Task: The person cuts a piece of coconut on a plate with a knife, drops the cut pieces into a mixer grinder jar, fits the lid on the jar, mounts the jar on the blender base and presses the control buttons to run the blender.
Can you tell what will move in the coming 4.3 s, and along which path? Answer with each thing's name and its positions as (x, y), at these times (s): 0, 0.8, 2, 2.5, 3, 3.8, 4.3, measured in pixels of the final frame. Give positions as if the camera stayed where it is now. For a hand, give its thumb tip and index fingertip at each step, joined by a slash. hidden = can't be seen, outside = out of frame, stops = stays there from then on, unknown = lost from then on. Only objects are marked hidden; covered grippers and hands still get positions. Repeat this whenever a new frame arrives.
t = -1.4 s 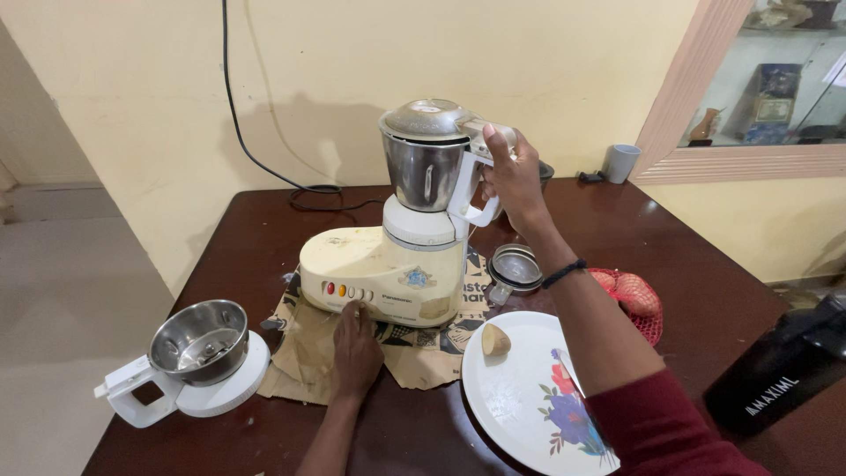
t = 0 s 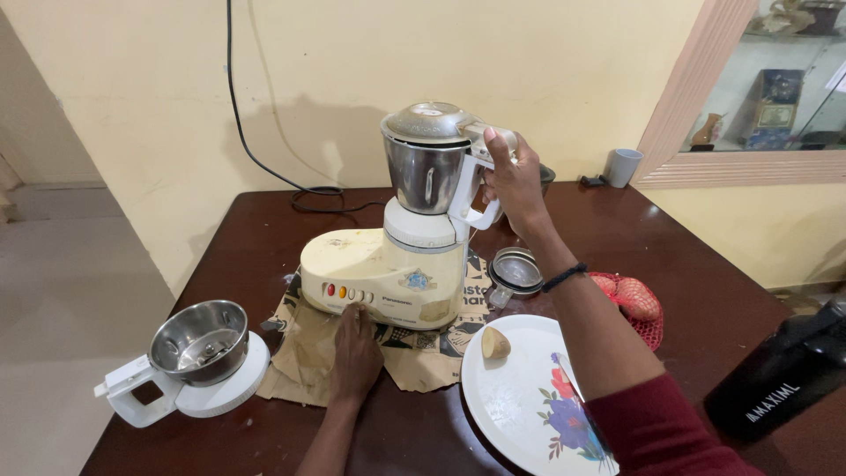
left hand: (363, 336)/(361, 305) (368, 312)/(361, 337) (595, 429)/(592, 388) (376, 336)/(362, 322) (384, 344)/(368, 317) stops

